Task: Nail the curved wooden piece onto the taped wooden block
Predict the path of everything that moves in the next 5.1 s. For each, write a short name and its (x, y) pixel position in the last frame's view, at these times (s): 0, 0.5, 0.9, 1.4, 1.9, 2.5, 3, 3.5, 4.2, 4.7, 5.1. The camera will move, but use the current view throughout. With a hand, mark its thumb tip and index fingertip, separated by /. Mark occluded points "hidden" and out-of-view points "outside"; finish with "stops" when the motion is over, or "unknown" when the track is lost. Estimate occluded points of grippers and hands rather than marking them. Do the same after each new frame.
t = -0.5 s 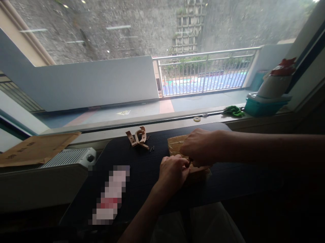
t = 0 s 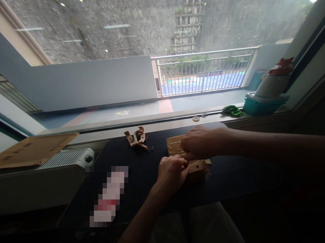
right hand: (190, 155)/(196, 159) (190, 155)/(194, 158) (190, 153)/(196, 159) (192, 152)/(196, 159) (194, 155)/(197, 162) (193, 153)/(197, 159) (194, 153)/(198, 162) (196, 156)/(195, 161) (192, 153)/(195, 162) (193, 158)/(192, 165) (187, 155)/(193, 158)

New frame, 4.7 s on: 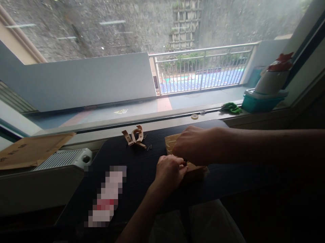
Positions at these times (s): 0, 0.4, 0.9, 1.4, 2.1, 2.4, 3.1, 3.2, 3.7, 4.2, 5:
right hand: (191, 157)/(190, 164) (185, 154)/(191, 157) (188, 152)/(191, 158) (189, 151)/(193, 157) (191, 153)/(195, 159) (192, 155)/(195, 161) (191, 154)/(192, 163) (189, 155)/(190, 164) (194, 157)/(193, 163) (189, 156)/(193, 160) (194, 156)/(195, 160)

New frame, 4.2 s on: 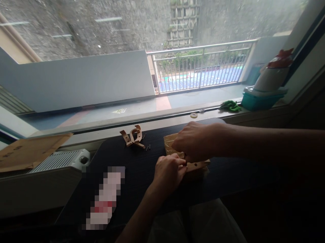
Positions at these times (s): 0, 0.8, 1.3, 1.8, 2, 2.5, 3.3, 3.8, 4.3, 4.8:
right hand: (188, 156)/(192, 160) (194, 156)/(195, 160) (195, 159)/(196, 161) (185, 158)/(188, 156) (191, 160)/(188, 159) (190, 163)/(188, 158) (192, 162)/(188, 163) (190, 156)/(189, 153) (186, 160)/(187, 157) (187, 157)/(187, 163)

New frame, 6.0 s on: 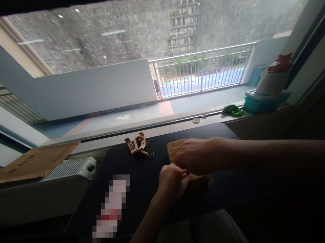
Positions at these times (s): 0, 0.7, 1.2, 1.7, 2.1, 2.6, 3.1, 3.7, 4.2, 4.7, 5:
small black-handled screwdriver: (187, 172) (189, 169) (188, 169) (189, 165) (190, 168) (189, 168) (189, 169) (187, 167) hidden hidden hidden
right hand: (192, 168)/(195, 175) (190, 163)/(194, 166) (190, 163)/(190, 168) (194, 162)/(194, 167) (192, 164)/(199, 165) (190, 166)/(193, 171) (194, 165)/(197, 172) (193, 162)/(193, 170) (191, 167)/(192, 172) (191, 165)/(194, 168) (194, 166)/(194, 171)

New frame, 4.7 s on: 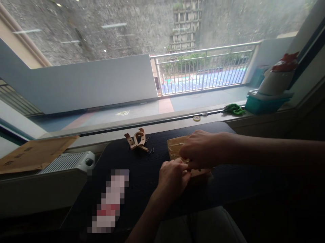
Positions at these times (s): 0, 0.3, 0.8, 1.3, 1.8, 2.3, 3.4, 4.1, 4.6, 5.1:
small black-handled screwdriver: hidden hidden hidden (189, 163) hidden hidden hidden hidden (200, 148) (201, 149)
right hand: (192, 161)/(196, 165) (196, 162)/(195, 167) (193, 163)/(192, 170) (192, 161)/(192, 165) (191, 161)/(198, 163) (192, 163)/(194, 164) (196, 163)/(195, 168) (193, 162)/(194, 165) (205, 143)/(208, 149) (208, 149)/(205, 152)

